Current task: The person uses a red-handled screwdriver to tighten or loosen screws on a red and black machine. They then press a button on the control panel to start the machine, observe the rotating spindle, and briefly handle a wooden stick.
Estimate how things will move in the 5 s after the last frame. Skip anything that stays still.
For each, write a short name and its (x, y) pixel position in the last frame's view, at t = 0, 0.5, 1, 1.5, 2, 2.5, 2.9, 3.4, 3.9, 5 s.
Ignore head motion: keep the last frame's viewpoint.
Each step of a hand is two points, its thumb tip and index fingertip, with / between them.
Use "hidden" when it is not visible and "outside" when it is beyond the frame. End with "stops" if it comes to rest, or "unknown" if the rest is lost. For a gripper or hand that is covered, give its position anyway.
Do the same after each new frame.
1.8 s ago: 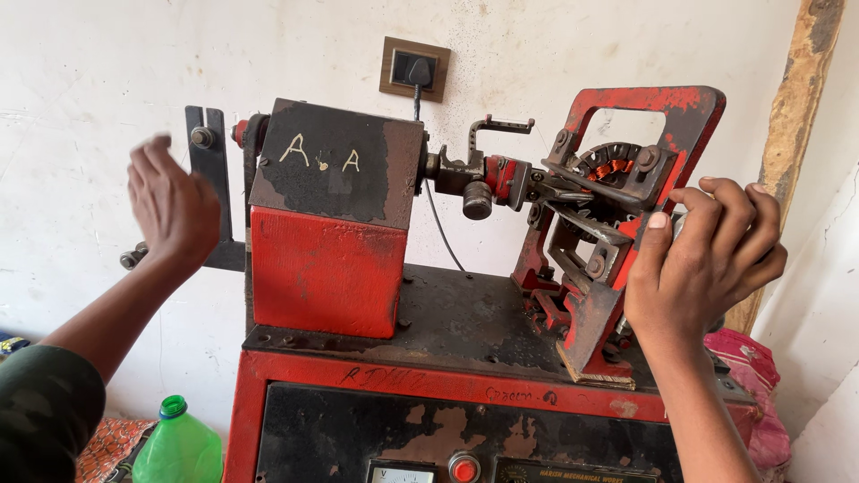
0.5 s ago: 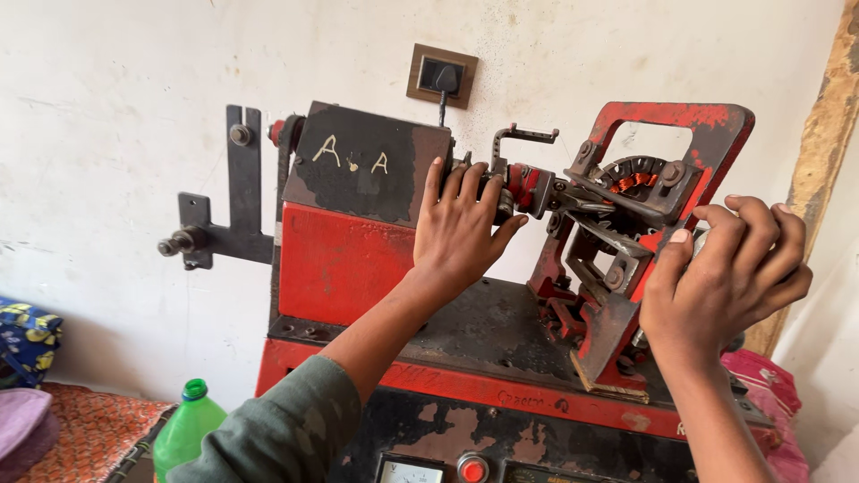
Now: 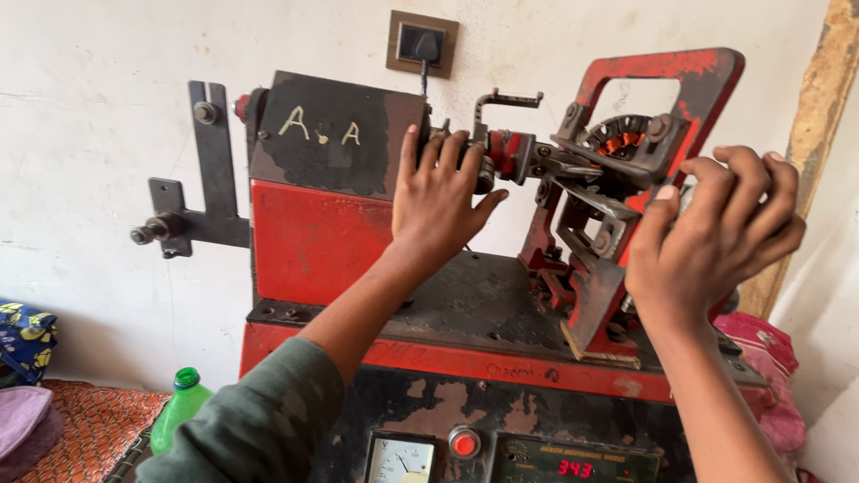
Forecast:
metal lever with orange-tipped handle: hidden hidden hidden hidden (748, 173) (741, 183) (755, 185) outside (847, 295) (819, 290)
left hand: (505, 195)/(474, 147) (501, 195)/(473, 148) (541, 238)/(531, 229) (589, 195)/(591, 193) (577, 207)/(565, 203) (777, 286)/(775, 260) (778, 268)/(782, 238) outside outside outside
right hand: (682, 212)/(686, 195) (679, 212)/(685, 191) (678, 212)/(685, 189) (734, 193)/(737, 153) (815, 156)/(805, 151) (736, 170)/(727, 194) (766, 157)/(740, 192) outside outside outside

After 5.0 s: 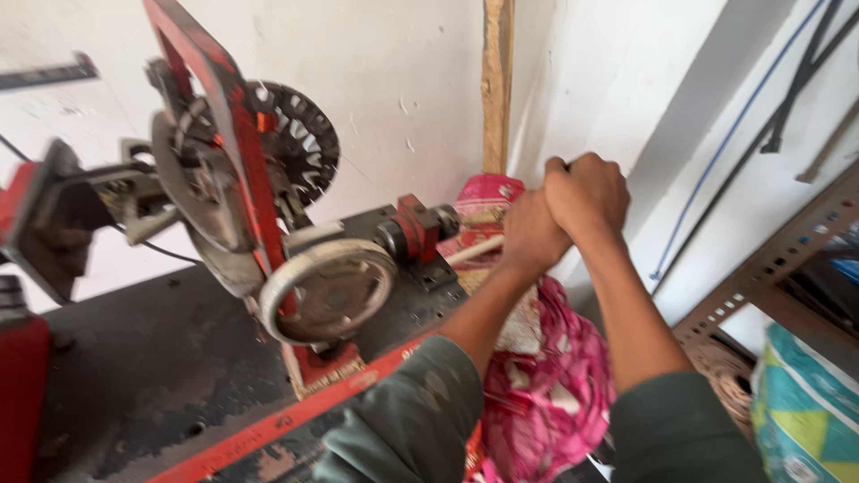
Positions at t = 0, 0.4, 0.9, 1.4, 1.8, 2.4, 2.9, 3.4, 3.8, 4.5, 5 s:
metal lever with orange-tipped handle: (494, 216) (491, 217) (489, 218) (490, 214) (493, 215) (495, 267) (489, 279) (482, 259) (461, 323) stops
slotted stator with copper windings: (272, 150) (272, 150) (272, 150) (272, 150) (272, 150) (272, 150) (272, 150) (272, 150) (272, 150) (256, 138) (295, 156)
left hand: (583, 213)/(564, 209) (589, 213)/(563, 199) (583, 215)/(558, 217) (587, 213)/(569, 204) (578, 212)/(564, 206) (546, 309)/(553, 294) (535, 347)/(542, 322) (542, 315)/(537, 305) (470, 387)/(460, 366) (237, 234)/(236, 221) (272, 216)/(278, 205)
right hand: (556, 162)/(565, 188) (554, 159)/(566, 180) (559, 171)/(564, 192) (526, 137)/(555, 166) (535, 158)/(558, 171) (558, 254)/(555, 286) (504, 310)/(505, 291) (485, 220)/(490, 198) (408, 160)/(406, 152) (197, 159)/(194, 109) (232, 150)/(244, 115)

